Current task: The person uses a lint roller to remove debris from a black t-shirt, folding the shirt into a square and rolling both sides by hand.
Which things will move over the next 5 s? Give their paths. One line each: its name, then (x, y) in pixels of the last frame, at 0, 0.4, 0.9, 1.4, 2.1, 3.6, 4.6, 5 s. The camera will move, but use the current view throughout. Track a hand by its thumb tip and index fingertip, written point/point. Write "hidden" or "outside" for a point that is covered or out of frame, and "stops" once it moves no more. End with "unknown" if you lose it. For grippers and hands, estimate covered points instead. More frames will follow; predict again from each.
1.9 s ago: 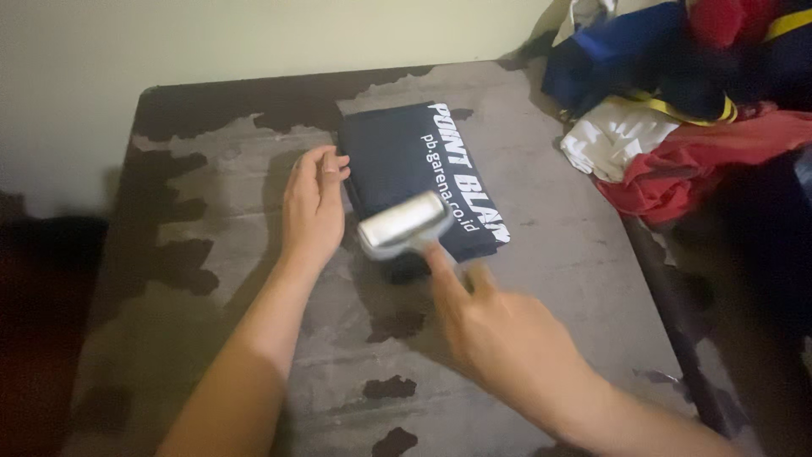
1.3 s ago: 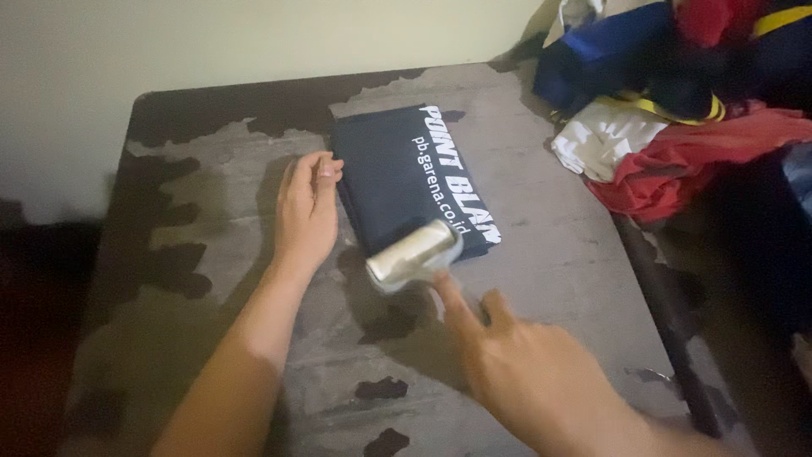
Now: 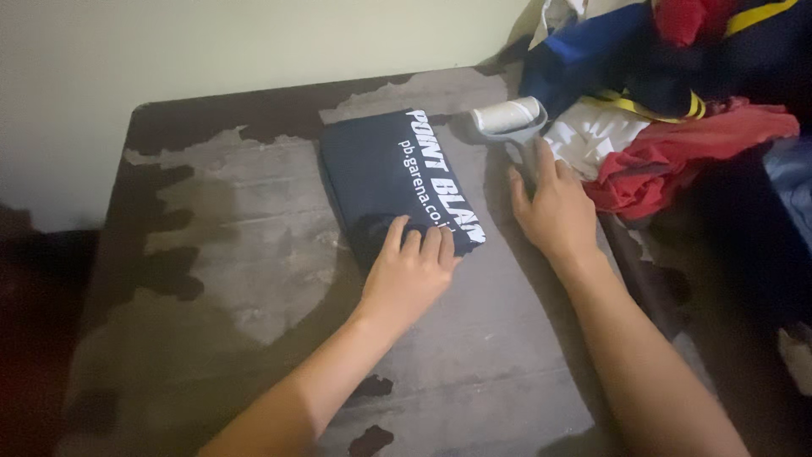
black t-shirt: (398, 188) (396, 189) (396, 180) (448, 226) (430, 290) (441, 246) (409, 219) (403, 228)
left hand: (453, 261)/(439, 231) (430, 263)/(439, 225) (415, 244)/(420, 211) (370, 186)/(385, 173) (378, 239)/(383, 210) (389, 255)/(354, 220) (353, 192)/(339, 153) (364, 181)/(365, 171)
right hand: (507, 166)/(537, 121) (509, 164)/(552, 116) (495, 180)/(503, 139) (547, 150)/(503, 137) (519, 147)/(500, 209) (494, 167)/(499, 183) (440, 176)/(443, 145) (424, 172)/(427, 153)

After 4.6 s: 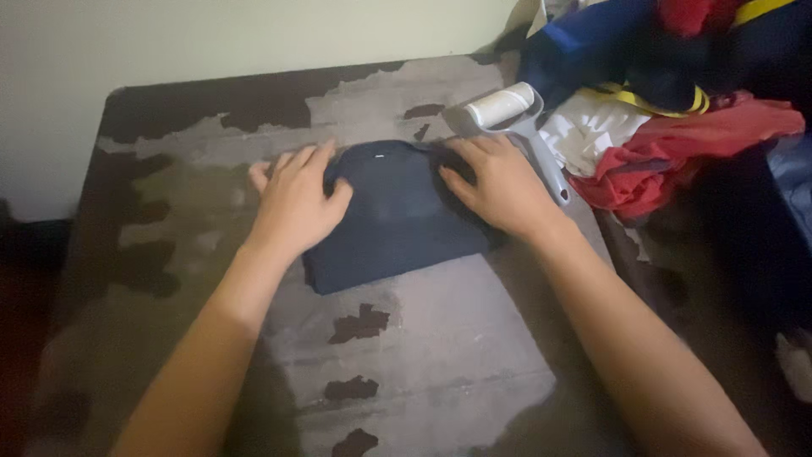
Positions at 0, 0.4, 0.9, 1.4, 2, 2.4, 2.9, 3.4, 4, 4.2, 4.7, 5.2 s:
black t-shirt: (400, 215) (391, 224) (395, 218) (384, 209) stops
gray lint roller: (510, 119) (510, 119) (510, 119) (508, 116) (492, 235) (485, 224) (476, 211) (485, 219) (457, 166) (472, 189) (445, 134) (458, 149)
left hand: (341, 186)/(327, 143) (353, 174)/(354, 163) (363, 182)/(337, 170) (432, 227)/(427, 194) (408, 201)/(400, 173) (414, 214)/(397, 172) (412, 217)/(394, 170) (414, 220)/(394, 168) (424, 233)/(399, 179) (429, 234)/(395, 162) (433, 233)/(396, 163) (437, 233)/(397, 160)
right hand: (432, 170)/(436, 136) (417, 165)/(420, 144) (434, 175)/(428, 149) (526, 168)/(552, 136) (548, 325)/(535, 251) (533, 302)/(525, 235) (517, 281)/(513, 223) (522, 282)/(514, 215) (488, 213)/(486, 172) (510, 233)/(502, 187) (472, 180)/(471, 141) (485, 196)/(483, 155)

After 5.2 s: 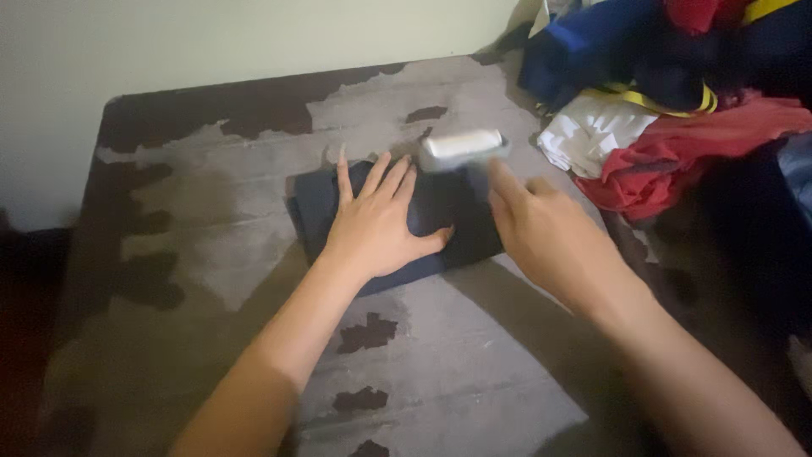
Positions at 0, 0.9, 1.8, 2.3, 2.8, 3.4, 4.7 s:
gray lint roller: (468, 155) (494, 218) (508, 260) (472, 254) (442, 247) (437, 222) (398, 143)
left hand: (447, 238)/(404, 166) (433, 220)/(408, 167) (428, 217)/(405, 169) (378, 201)/(373, 173) (375, 227)/(347, 184) (373, 239)/(341, 176) (377, 221)/(349, 174)
right hand: (496, 202)/(493, 160) (533, 283)/(532, 222) (563, 351)/(539, 276) (526, 344)/(518, 271) (486, 338)/(475, 259) (477, 291)/(469, 226) (419, 183)/(423, 142)

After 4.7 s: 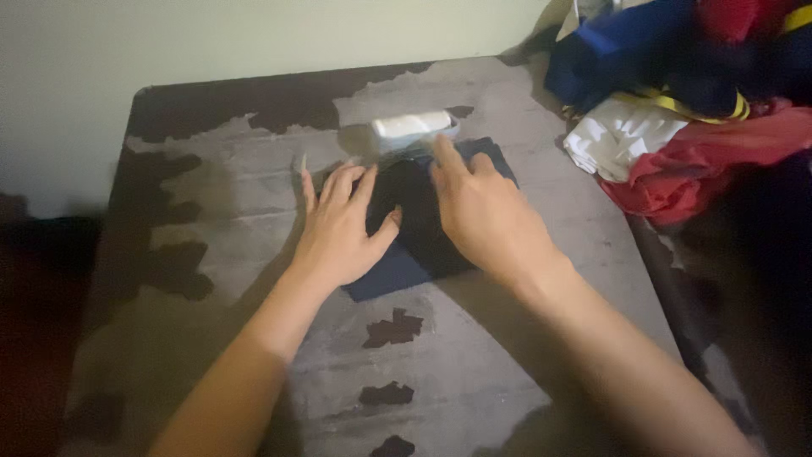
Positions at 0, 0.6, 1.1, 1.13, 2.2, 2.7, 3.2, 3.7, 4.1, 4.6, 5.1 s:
black t-shirt: (421, 218) (421, 218) (421, 218) (421, 218) (421, 218) (421, 218) (421, 218) (426, 213) (444, 197) (452, 184) (460, 182)
gray lint roller: (420, 138) (422, 166) (448, 209) (448, 210) (463, 254) (469, 277) (451, 202) (461, 189) (461, 189) (485, 162) (477, 244)
left hand: (395, 216)/(368, 168) (395, 216)/(365, 173) (382, 212)/(367, 172) (381, 212)/(367, 173) (388, 208)/(365, 172) (387, 206)/(363, 173) (358, 198)/(359, 171) (367, 201)/(362, 172) (374, 197)/(372, 172) (383, 210)/(385, 191) (381, 211)/(382, 192)
right hand: (441, 179)/(446, 138) (444, 217)/(445, 168) (478, 253)/(476, 204) (478, 252)/(476, 205) (518, 344)/(505, 261) (523, 362)/(506, 282) (496, 242)/(492, 184) (488, 162)/(518, 178) (488, 128)/(519, 119) (512, 194)/(535, 165) (507, 291)/(498, 250)

